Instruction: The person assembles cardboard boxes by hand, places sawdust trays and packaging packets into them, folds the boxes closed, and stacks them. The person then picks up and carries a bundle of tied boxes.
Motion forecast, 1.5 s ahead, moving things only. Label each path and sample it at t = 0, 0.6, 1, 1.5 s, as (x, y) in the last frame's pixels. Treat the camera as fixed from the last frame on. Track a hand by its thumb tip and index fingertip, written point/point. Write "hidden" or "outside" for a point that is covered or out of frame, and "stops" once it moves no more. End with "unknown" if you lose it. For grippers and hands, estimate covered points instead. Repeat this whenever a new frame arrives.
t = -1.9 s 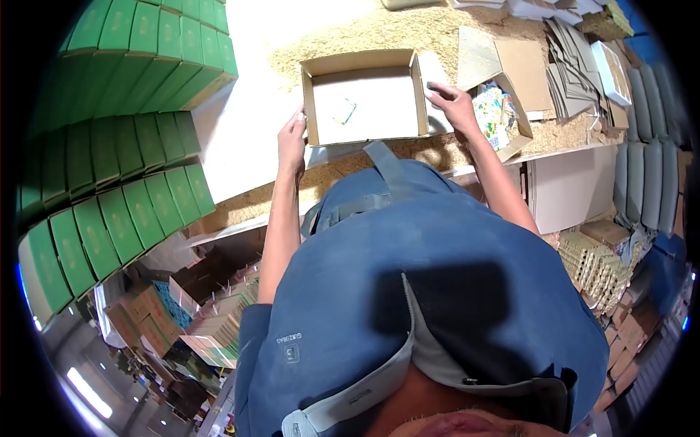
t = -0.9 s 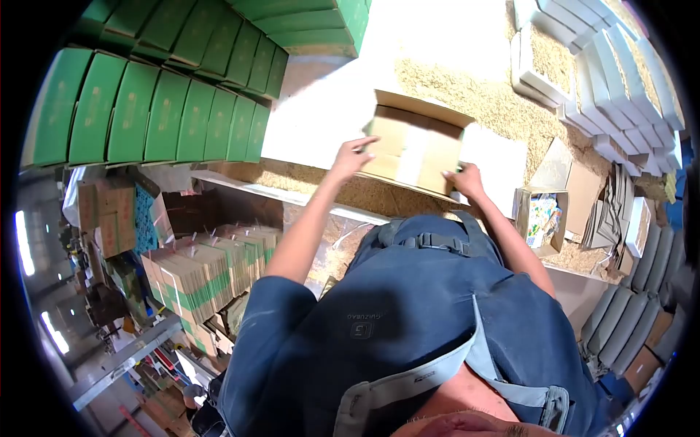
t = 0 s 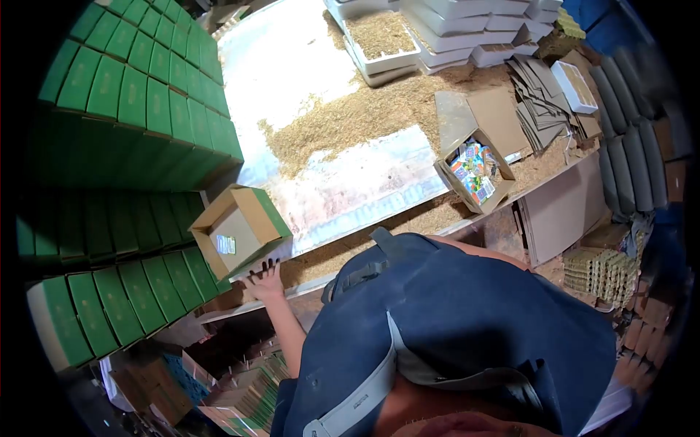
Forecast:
open green and brown cardboard box: (240, 231) (226, 222) stops
left hand: (237, 278)/(248, 267) (253, 262)/(257, 254) (338, 326)/(337, 319) (368, 361)/(368, 357)
right hand: (397, 247)/(396, 248) (382, 246)/(390, 249) (369, 272)/(376, 271) (347, 317)/(350, 313)

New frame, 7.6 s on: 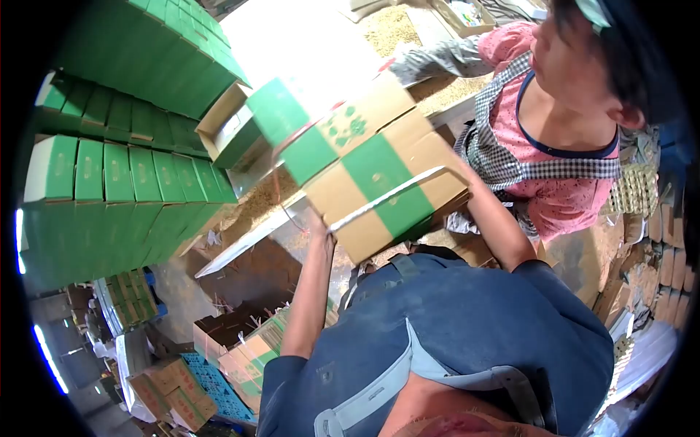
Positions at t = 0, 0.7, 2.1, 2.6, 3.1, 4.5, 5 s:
tied bundle of flat green and brown boxes: (366, 166) (335, 141) hidden hidden hidden hidden hidden
right hand: (414, 138)/(402, 139) (454, 96)/(448, 93) (231, 272)/(236, 266) (196, 284)/(199, 280) (196, 308)/(197, 304) (193, 323)/(195, 319) (189, 311)/(191, 308)

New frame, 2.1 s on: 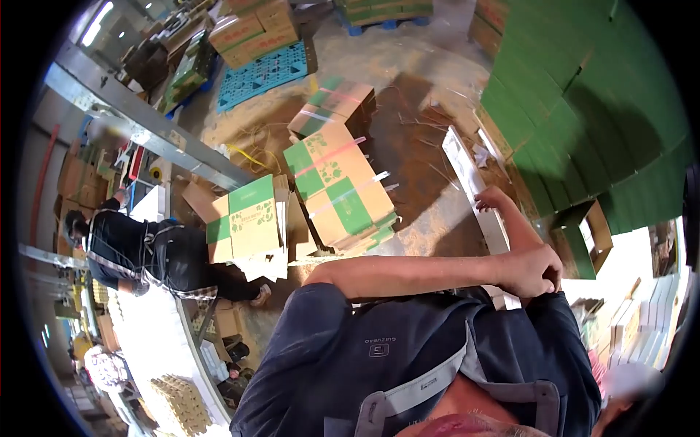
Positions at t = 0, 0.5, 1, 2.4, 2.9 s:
left hand: (545, 288)/(551, 286) (554, 168)/(553, 167) (515, 111)/(513, 112) (408, 19)/(410, 24) (408, 17)/(407, 23)
right hand: (474, 197)/(477, 202) (456, 136)/(457, 139) (419, 118)/(423, 120) (382, 94)/(385, 97) (388, 87)/(391, 91)

